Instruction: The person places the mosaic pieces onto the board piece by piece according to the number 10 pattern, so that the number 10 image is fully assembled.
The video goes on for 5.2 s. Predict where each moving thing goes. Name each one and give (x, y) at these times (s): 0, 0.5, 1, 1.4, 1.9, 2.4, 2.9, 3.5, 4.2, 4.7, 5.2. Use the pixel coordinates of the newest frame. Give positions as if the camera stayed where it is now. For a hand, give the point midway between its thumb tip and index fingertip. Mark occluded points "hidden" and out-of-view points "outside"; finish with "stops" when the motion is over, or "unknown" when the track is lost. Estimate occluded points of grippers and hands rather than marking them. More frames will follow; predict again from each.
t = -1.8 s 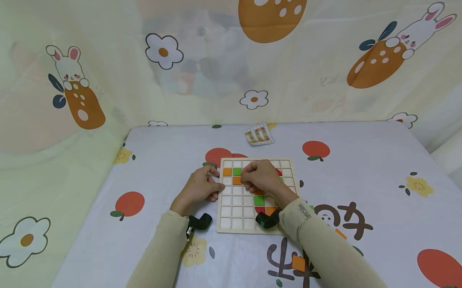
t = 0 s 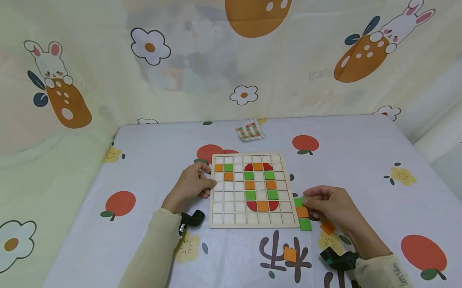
green square tile: (299, 202) (299, 197) (287, 191) (273, 185) (252, 183) (235, 181) (230, 183) stops
right hand: (306, 196) (305, 192) (294, 184) (281, 180) (261, 177) (244, 176) (239, 178) (239, 179) (250, 176) (306, 200) (311, 207)

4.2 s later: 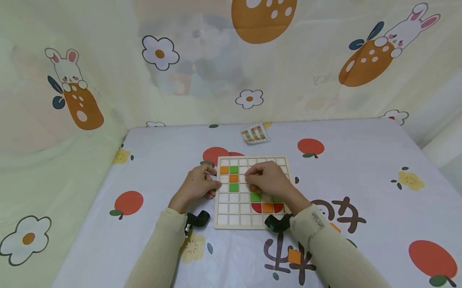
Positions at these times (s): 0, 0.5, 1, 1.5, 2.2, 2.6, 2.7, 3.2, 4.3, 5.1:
orange square tile: (307, 216) (307, 216) (307, 216) (307, 215) (306, 213) (293, 208) (290, 208) (266, 203) (235, 196) (234, 197)
right hand: (254, 177) (310, 203) (315, 209) (314, 208) (313, 208) (300, 203) (296, 202) (275, 198) (244, 192) (248, 191)

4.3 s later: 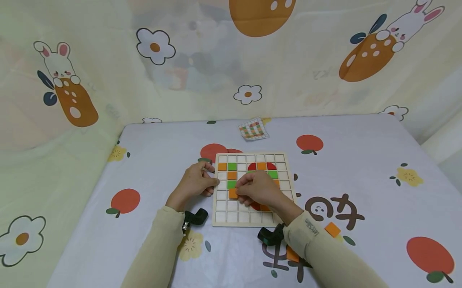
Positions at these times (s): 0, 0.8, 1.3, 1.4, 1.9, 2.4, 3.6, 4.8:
green square tile: (309, 227) (309, 227) (309, 227) (309, 227) (309, 225) (306, 225) (254, 205) (232, 204)
right hand: (242, 189) (246, 188) (295, 196) (303, 202) (309, 225) (308, 223) (263, 200) (241, 198)

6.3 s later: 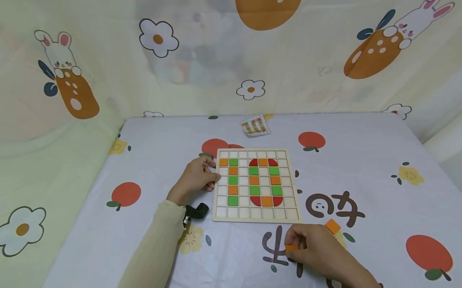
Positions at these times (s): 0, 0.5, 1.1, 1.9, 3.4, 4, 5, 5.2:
orange square tile: (292, 250) (273, 229) (257, 206) (246, 199) stops
orange square tile: (333, 226) (333, 226) (333, 226) (333, 226) (331, 226) (325, 226) (275, 206) (262, 203)
right hand: (291, 246) (277, 222) (265, 200) (254, 194) (331, 217) (328, 220) (282, 200) (271, 197)

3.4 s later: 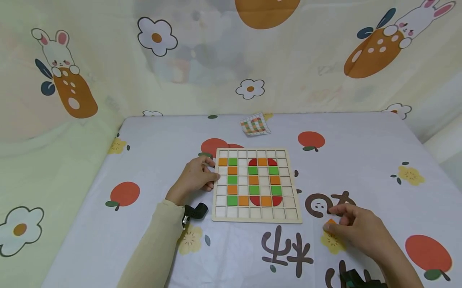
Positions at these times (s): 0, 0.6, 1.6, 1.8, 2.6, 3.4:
orange square tile: (331, 226) (325, 226) (274, 206) (262, 203) (227, 198) (221, 199)
right hand: (330, 217) (328, 220) (281, 200) (270, 197) (236, 193) (231, 194)

